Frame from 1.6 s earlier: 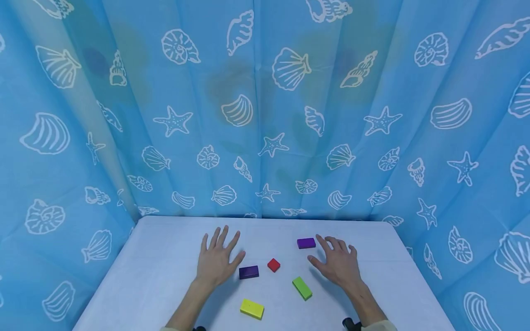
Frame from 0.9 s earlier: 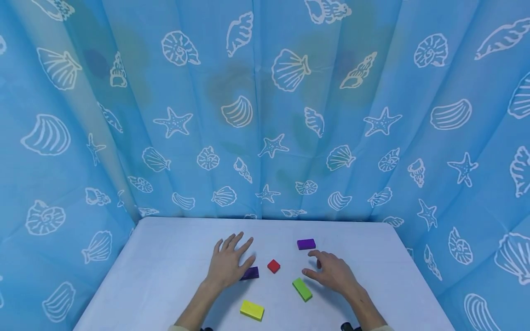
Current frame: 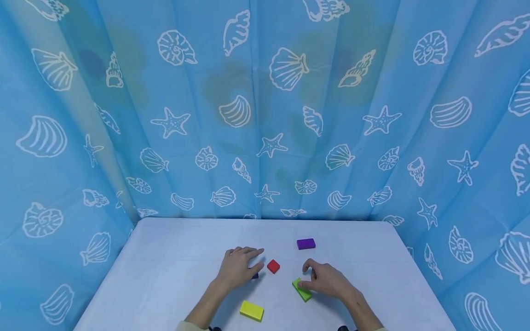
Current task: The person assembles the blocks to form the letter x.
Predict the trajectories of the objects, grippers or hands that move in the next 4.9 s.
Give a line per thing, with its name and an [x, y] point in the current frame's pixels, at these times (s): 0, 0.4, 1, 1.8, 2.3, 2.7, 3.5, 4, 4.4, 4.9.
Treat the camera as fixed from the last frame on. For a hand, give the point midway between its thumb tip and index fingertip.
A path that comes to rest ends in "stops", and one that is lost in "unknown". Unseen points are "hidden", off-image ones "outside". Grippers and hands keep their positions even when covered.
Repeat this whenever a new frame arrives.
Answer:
left hand: [268, 253] [273, 256] [276, 258] stops

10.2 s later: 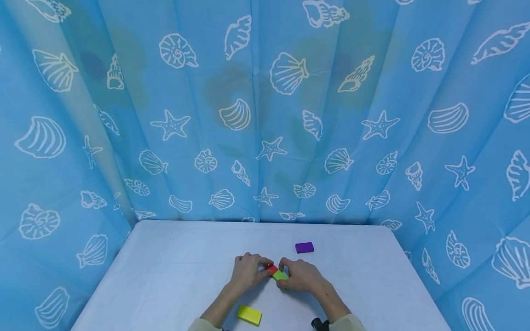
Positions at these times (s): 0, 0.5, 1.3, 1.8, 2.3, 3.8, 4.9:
right hand: [282, 273] [285, 265] [302, 246] stops

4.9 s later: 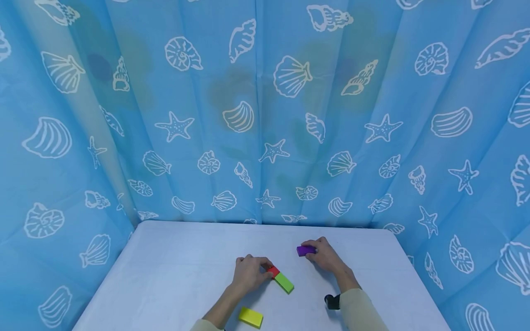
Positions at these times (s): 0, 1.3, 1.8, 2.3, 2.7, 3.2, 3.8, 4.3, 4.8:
bright purple rectangular block: [306, 250] [304, 252] [304, 253] [303, 253] [301, 254] [300, 254] [297, 254] stops
right hand: [307, 247] [306, 248] [305, 249] [304, 249] [302, 250] [301, 250] [298, 251] stops

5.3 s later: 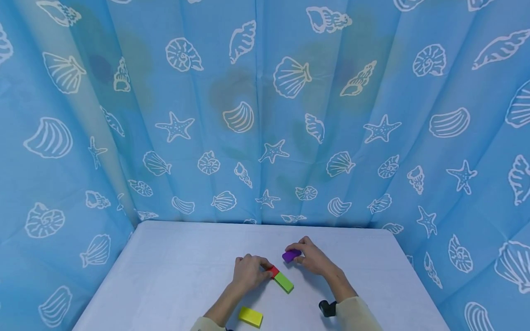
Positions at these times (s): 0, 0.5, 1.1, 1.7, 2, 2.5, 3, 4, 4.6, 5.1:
bright purple rectangular block: [291, 255] [289, 257] [286, 259] [285, 262] stops
right hand: [293, 252] [291, 254] [288, 256] [287, 258] stops

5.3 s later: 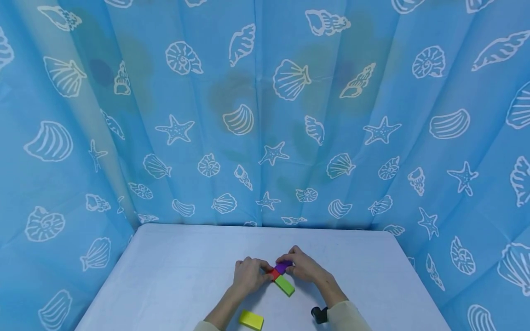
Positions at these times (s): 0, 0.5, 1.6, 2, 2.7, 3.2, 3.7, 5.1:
right hand: [285, 262] [284, 262] [283, 268] [282, 270] stops

